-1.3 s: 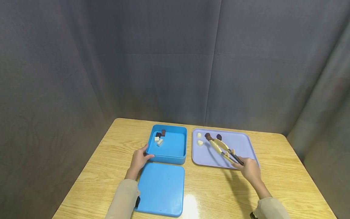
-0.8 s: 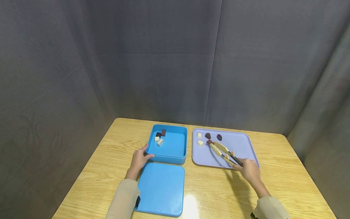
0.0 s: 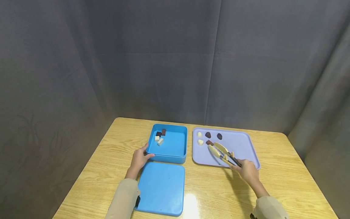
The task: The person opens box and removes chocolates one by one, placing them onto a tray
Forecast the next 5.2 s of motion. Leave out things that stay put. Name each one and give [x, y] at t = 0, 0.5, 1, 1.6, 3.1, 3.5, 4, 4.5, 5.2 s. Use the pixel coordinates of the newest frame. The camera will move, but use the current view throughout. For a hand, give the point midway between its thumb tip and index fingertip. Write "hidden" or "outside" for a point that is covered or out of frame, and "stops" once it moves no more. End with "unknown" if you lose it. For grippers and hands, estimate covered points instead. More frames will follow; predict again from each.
cream and black tongs: [225, 155] [225, 153] [221, 151] [212, 148] [190, 147] [185, 146] [180, 146] [177, 146] [173, 147]
right hand: [231, 160] [231, 158] [227, 155] [218, 153] [197, 151] [193, 149] [187, 150] [184, 152] [180, 151]

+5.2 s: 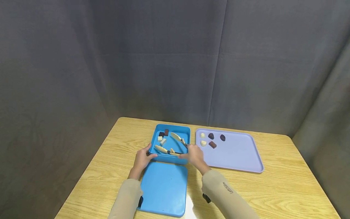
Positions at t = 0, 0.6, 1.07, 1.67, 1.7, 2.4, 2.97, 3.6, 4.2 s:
cream and black tongs: [176, 147] [174, 147] [173, 147] [174, 148] [174, 148] [174, 148] [175, 146] [182, 145] [188, 146]
white oblong chocolate: [163, 142] [163, 142] [163, 142] [163, 141] [163, 141] [162, 142] [162, 139] [169, 136] [174, 136]
right hand: [182, 151] [181, 150] [180, 151] [181, 153] [181, 153] [181, 154] [182, 152] [188, 150] [195, 152]

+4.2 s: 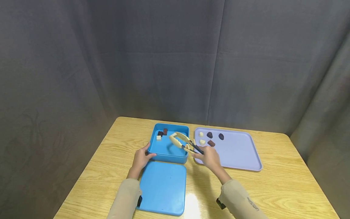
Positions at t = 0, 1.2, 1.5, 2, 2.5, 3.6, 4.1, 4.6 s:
cream and black tongs: [187, 145] [205, 146] [210, 146] [219, 149] [228, 151] [233, 154] stops
white oblong chocolate: [173, 135] [192, 135] [197, 134] [207, 136] [217, 139] [223, 143] stops
right hand: [194, 151] [212, 151] [216, 151] [225, 154] [234, 157] [238, 160] stops

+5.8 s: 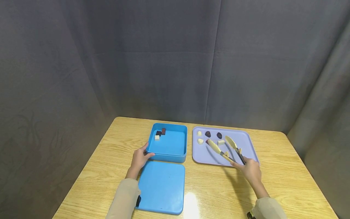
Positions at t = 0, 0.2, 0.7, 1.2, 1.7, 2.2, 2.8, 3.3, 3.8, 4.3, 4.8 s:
cream and black tongs: [230, 151] [229, 151] [225, 150] [219, 149] [212, 147] [204, 146] [198, 147] [192, 148] [189, 146] [184, 145] [178, 145]
right hand: [233, 157] [233, 156] [231, 155] [225, 154] [219, 152] [212, 151] [206, 151] [199, 154] [196, 154] [190, 151] [185, 150]

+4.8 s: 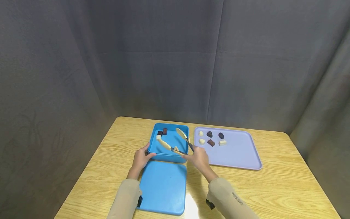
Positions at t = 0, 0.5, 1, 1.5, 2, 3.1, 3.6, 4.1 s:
cream and black tongs: [180, 145] [174, 145] [172, 144] stops
right hand: [186, 150] [180, 152] stops

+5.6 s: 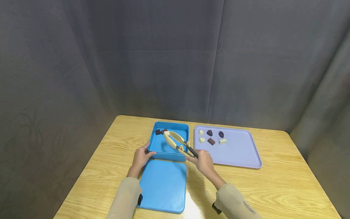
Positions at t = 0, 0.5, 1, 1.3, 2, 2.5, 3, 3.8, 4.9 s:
cream and black tongs: [181, 145] [188, 148] [200, 151] [208, 153] [216, 161] [216, 162] [217, 164] [215, 161] [202, 152]
white square chocolate: [167, 133] [174, 134] [186, 135] [193, 137] [203, 145] [204, 148] stops
right hand: [188, 154] [196, 158] [207, 162] [213, 165] [221, 170] [221, 171] [222, 173] [219, 172] [208, 163]

